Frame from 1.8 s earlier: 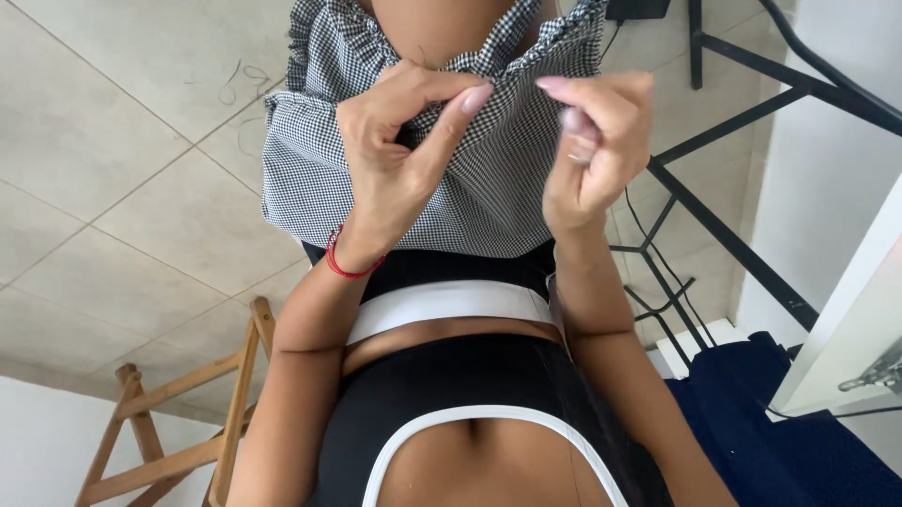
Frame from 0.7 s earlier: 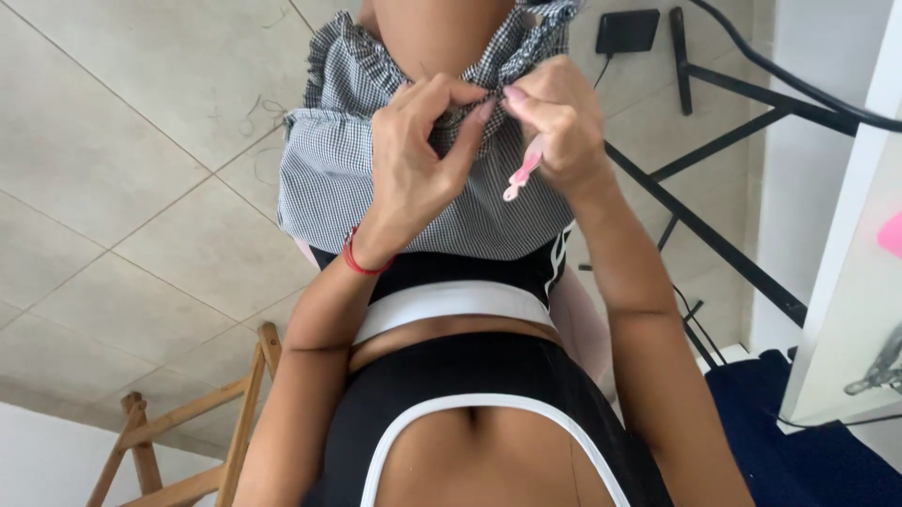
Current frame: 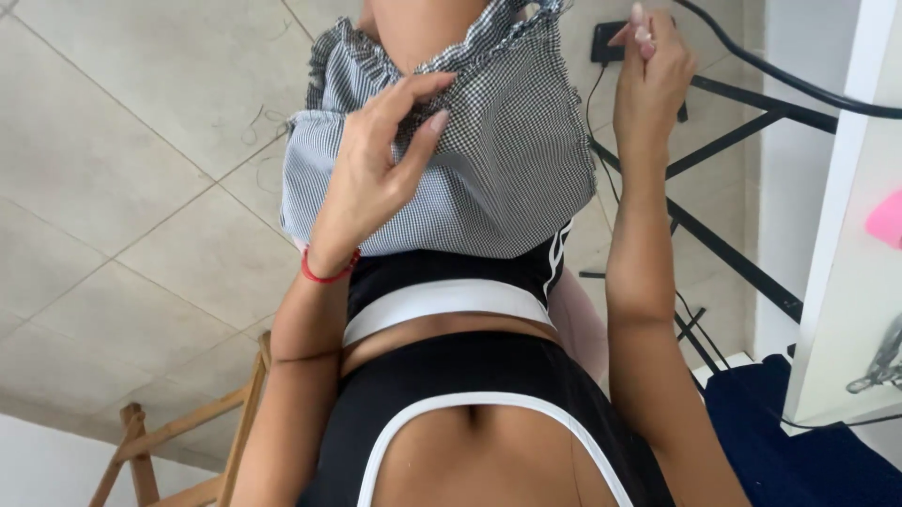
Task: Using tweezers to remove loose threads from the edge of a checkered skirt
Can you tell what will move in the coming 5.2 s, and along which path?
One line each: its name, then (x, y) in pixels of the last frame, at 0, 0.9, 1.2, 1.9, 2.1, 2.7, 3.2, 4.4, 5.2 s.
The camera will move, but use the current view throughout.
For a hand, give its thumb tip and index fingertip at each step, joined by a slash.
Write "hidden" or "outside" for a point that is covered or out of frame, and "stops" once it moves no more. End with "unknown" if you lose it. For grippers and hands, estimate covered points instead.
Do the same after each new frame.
black-and-white checkered skirt: (454, 155) (446, 152) (437, 148) (436, 144) (433, 142) (436, 144) (438, 145) (440, 144) (445, 147)
pink-handled metal tweezers: (641, 31) (645, 109) (648, 116) (559, 76) (559, 80) (571, 94) (556, 86) (644, 88) (528, 115)
left hand: (445, 114)/(454, 80) (465, 115)/(463, 81) (430, 79)/(464, 82) (464, 72)/(468, 84) (468, 73)/(472, 84) (469, 77)/(473, 92) (471, 78)/(475, 91) (488, 93)/(473, 114) (494, 109)/(484, 120)
right hand: (640, 23)/(621, 44) (610, 43)/(605, 36) (671, 75)/(611, 82) (540, 81)/(526, 71) (536, 78)/(539, 71) (549, 81)/(553, 77) (532, 79)/(536, 81) (637, 87)/(630, 90) (485, 139)/(518, 117)

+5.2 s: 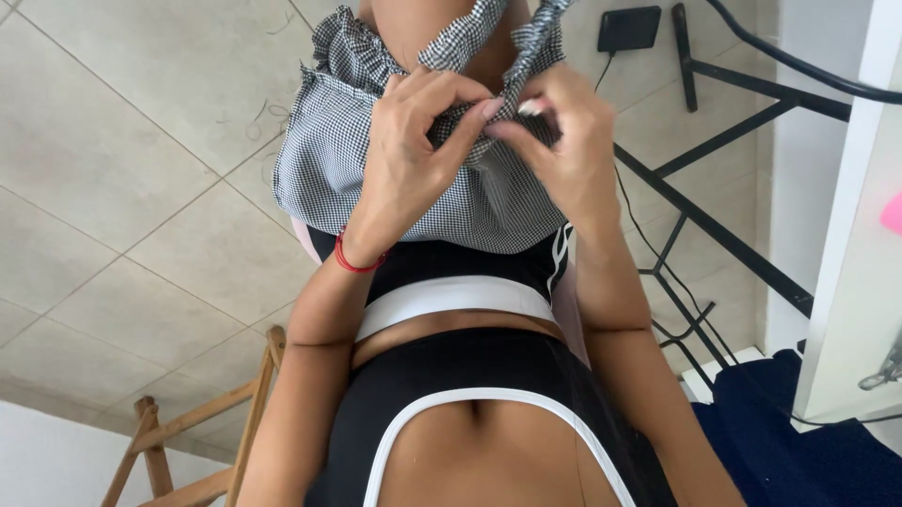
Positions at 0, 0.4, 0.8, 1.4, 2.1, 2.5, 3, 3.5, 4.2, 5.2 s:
black-and-white checkered skirt: (448, 141) (446, 144) (441, 143) (443, 142) (432, 167) (427, 179) (432, 164) (443, 149) (438, 155) (407, 156)
pink-handled metal tweezers: (533, 107) (578, 129) (555, 118) (487, 80) (485, 70) (476, 71) (570, 9) (600, 33) (647, 70) (479, 138)
left hand: (497, 101)/(487, 112) (500, 99)/(496, 107) (497, 104)/(501, 98) (358, 203)/(328, 228) (323, 288)/(328, 275) (309, 324)/(307, 324) (271, 289)/(273, 293) (275, 238)/(269, 230) (423, 107)/(402, 98) (402, 121)/(411, 136)
right hand: (489, 132)/(523, 109) (540, 114)/(527, 139) (551, 100)/(540, 100) (467, 48)/(499, 63) (469, 44)/(501, 54) (467, 36)/(495, 56) (576, 10)/(567, 17) (666, 60)/(658, 72) (625, 65)/(614, 62) (453, 141)/(467, 136)

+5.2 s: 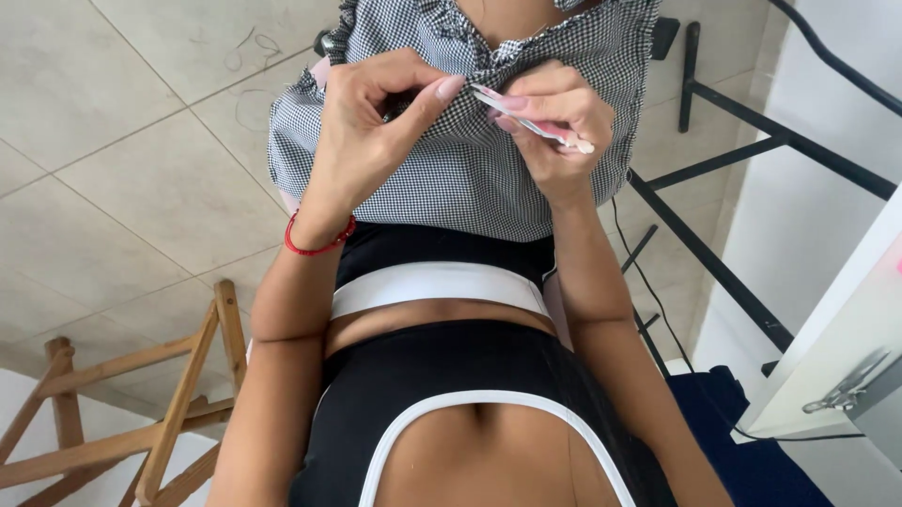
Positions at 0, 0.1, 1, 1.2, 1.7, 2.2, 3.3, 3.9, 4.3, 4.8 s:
black-and-white checkered skirt: (454, 124) (455, 127) (459, 128) (459, 126) (462, 129) (463, 132) (467, 128) stops
pink-handled metal tweezers: (530, 120) (525, 120) (501, 133) (580, 108) (550, 124) (516, 141) (554, 124) (550, 107) (538, 145) (549, 126)
left hand: (460, 83)/(461, 102) (460, 83)/(459, 104) (465, 88)/(466, 108) (459, 94)/(450, 129) (462, 90)/(464, 89) (462, 82)/(456, 114) (448, 73)/(456, 104) (475, 104)/(481, 103) (475, 100)/(476, 113) (495, 121)/(490, 128)
right hand: (500, 118)/(518, 114) (495, 116)/(513, 113) (483, 116)/(498, 122) (567, 101)/(580, 100) (524, 113)/(535, 105) (486, 118)/(498, 123) (536, 98)/(550, 98) (490, 91)/(502, 80) (500, 146)/(499, 139) (510, 126)/(518, 117)

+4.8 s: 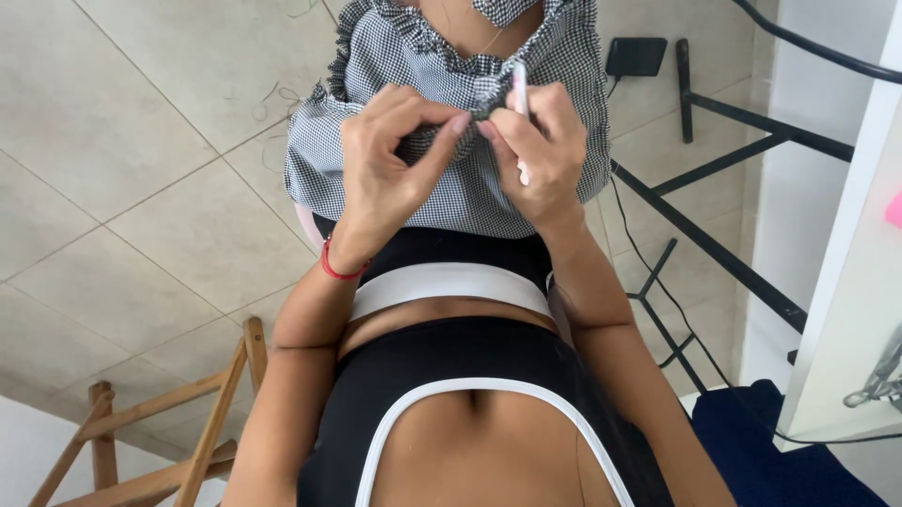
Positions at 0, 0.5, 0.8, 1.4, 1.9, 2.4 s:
pink-handled metal tweezers: (521, 121) (575, 113) (533, 120) (550, 107) (533, 146) (581, 113)
left hand: (468, 117)/(466, 125) (465, 114)/(464, 126) (468, 116)/(469, 125) (474, 115)/(472, 120) (487, 124)/(482, 126) (472, 118)/(474, 125)
right hand: (485, 123)/(494, 117) (535, 117)/(531, 119) (509, 130)/(495, 140) (494, 127)/(515, 91) (508, 145)/(498, 154) (535, 129)/(542, 105)

